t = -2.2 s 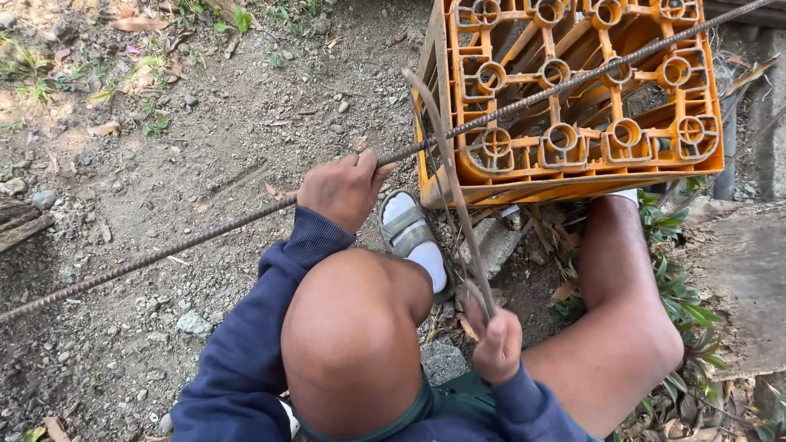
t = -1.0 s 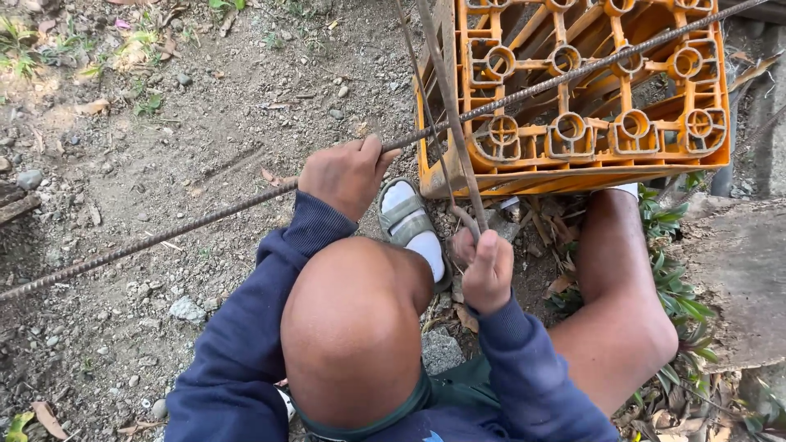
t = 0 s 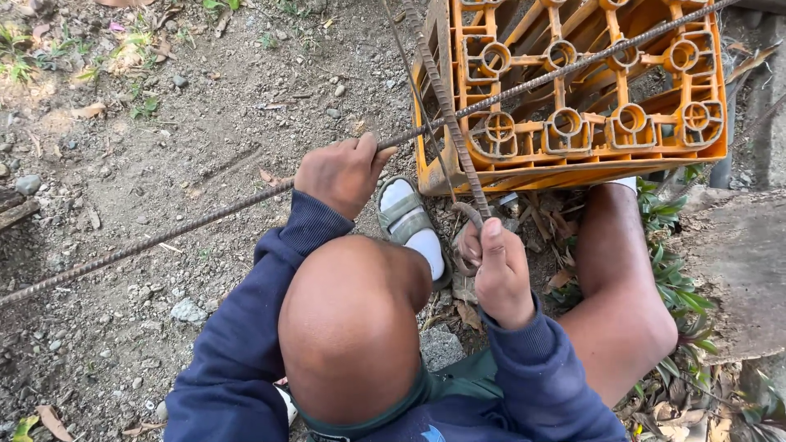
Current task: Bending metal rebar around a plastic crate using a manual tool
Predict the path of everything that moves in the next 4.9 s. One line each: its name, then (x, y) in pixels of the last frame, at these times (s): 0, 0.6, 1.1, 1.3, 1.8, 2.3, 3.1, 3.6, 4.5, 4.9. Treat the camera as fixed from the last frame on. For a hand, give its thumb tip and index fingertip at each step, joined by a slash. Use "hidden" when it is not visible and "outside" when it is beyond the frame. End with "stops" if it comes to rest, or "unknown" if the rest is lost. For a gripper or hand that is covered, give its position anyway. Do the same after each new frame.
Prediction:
hacksaw with bent rebar frame: (447, 108) (472, 204) (467, 195) (471, 209) (452, 141) (448, 121) (443, 121) (467, 215) (475, 211) (460, 130)
right hand: (499, 220)/(474, 265) (506, 329)/(492, 346) (500, 319)/(488, 338) (509, 332)/(496, 349) (499, 265)/(484, 299) (497, 243)/(480, 282) (489, 251)/(479, 280) (501, 334)/(489, 350) (515, 324)/(496, 348) (514, 248)/(492, 282)

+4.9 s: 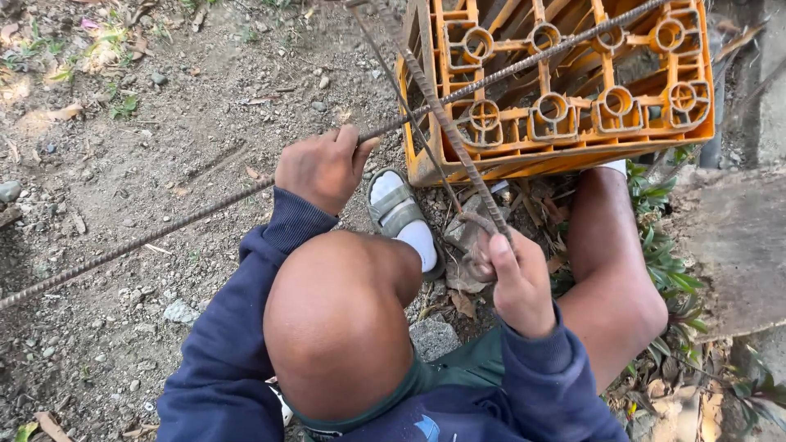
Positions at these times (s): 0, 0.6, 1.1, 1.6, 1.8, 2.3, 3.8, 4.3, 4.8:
hacksaw with bent rebar frame: (442, 117) (448, 169) (434, 115) (445, 144) (426, 78) (448, 158) (451, 197) (420, 80) (433, 148)
right hand: (501, 236)/(480, 270) (504, 301)/(483, 321) (480, 240)/(439, 231) (492, 273)/(470, 296) (484, 207)/(465, 246) (494, 281)/(476, 305) (484, 320)/(474, 331) (485, 205)/(465, 247) (476, 279)/(444, 246)

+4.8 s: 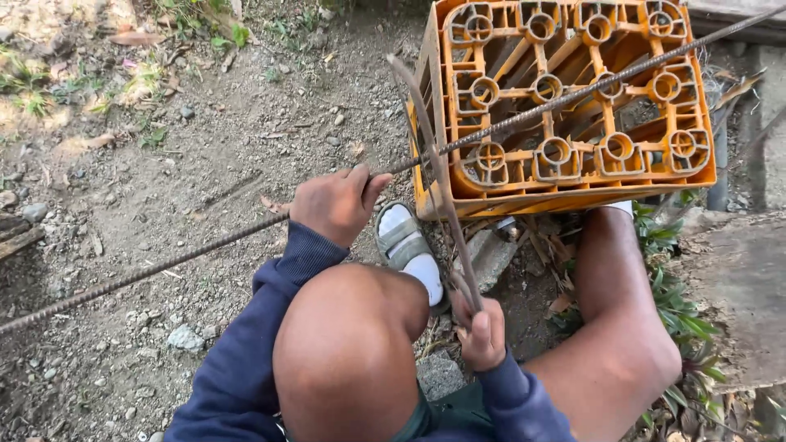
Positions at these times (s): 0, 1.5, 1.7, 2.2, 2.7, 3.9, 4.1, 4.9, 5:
hacksaw with bent rebar frame: (442, 184) (434, 126) (455, 201) (435, 135) (464, 225) (463, 211) (439, 145) (444, 153) (441, 146)
right hand: (482, 314)/(451, 280) (491, 254)/(470, 293) (503, 331)/(483, 352) (483, 256)/(467, 291) (498, 358)/(486, 369) (502, 343)/(488, 358) (482, 260)/(466, 290) (488, 265)/(466, 300) (486, 259)/(470, 292)

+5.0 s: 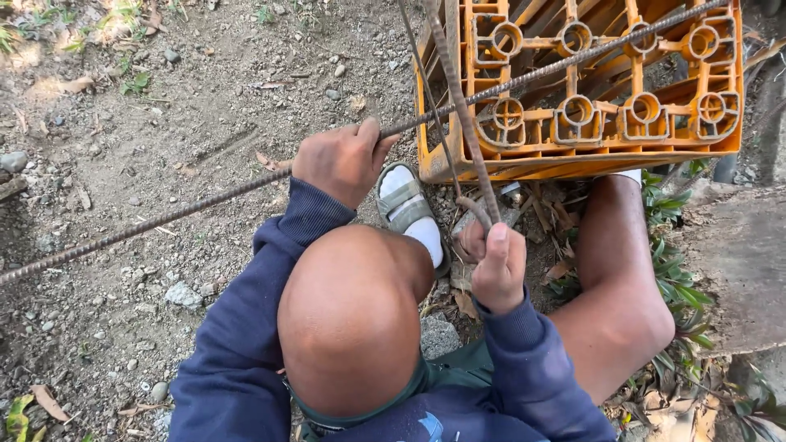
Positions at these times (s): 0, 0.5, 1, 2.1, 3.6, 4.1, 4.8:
hacksaw with bent rebar frame: (458, 98) (477, 182) (460, 131) (445, 99) (492, 168) (486, 171) (494, 187)
left hand: (394, 136)/(365, 144) (392, 136)/(366, 144) (389, 139)/(363, 147) (384, 136)/(360, 159) (393, 128)/(360, 153) (391, 129)/(362, 152) (397, 124)/(359, 144)
right hand: (499, 224)/(479, 258) (518, 313)/(494, 335) (504, 268)/(480, 300) (490, 224)/(476, 257) (523, 311)/(503, 331) (522, 311)/(506, 331) (535, 332)/(512, 344)

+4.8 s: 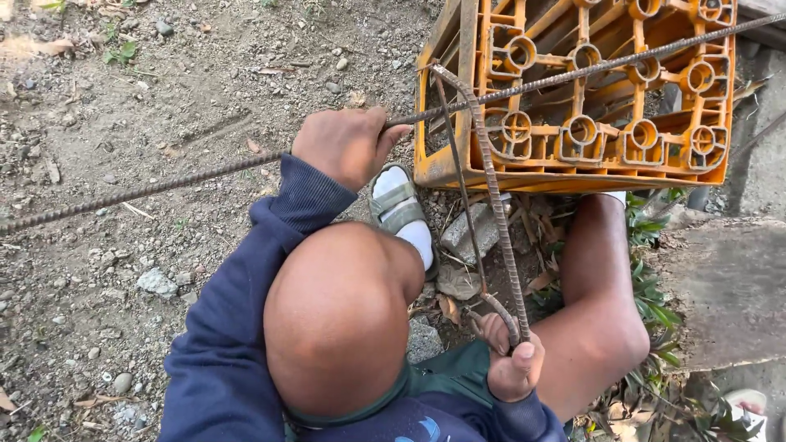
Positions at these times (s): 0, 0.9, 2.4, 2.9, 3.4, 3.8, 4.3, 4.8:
hacksaw with bent rebar frame: (495, 196) (487, 192) (490, 197) (471, 139) (470, 93) (487, 188) (463, 92) (488, 187)
right hand: (526, 344)/(501, 354) (512, 332)/(489, 351) (516, 339)/(497, 356) (508, 286)/(476, 312) (504, 239)/(474, 265) (511, 336)/(494, 351) (495, 227)/(468, 257) (525, 325)/(493, 346)

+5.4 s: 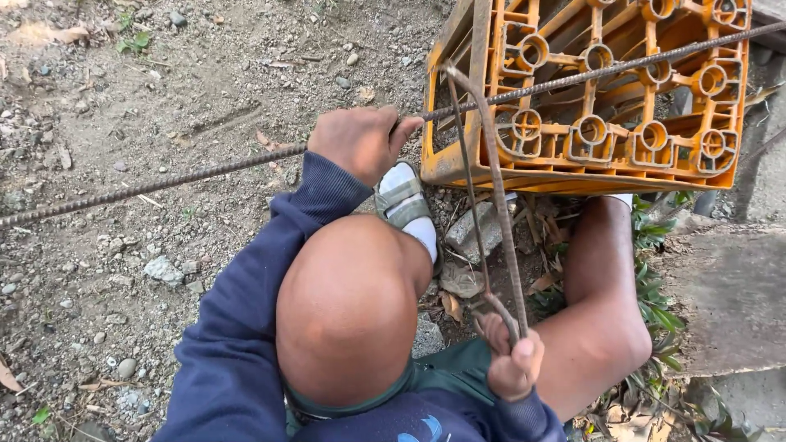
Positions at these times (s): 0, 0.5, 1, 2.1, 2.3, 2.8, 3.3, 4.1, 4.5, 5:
hacksaw with bent rebar frame: (500, 194) (481, 91) (500, 168) (486, 100) (497, 181) (487, 89) (502, 166) (494, 120) (498, 153) (487, 103)
right hand: (525, 336)/(505, 355) (506, 232)/(486, 257) (520, 308)/(504, 328) (514, 235)/(483, 265) (520, 322)/(500, 336) (515, 216)/(487, 248) (536, 316)/(503, 337) (520, 262)/(501, 284) (518, 295)/(500, 317) (508, 240)/(474, 241)

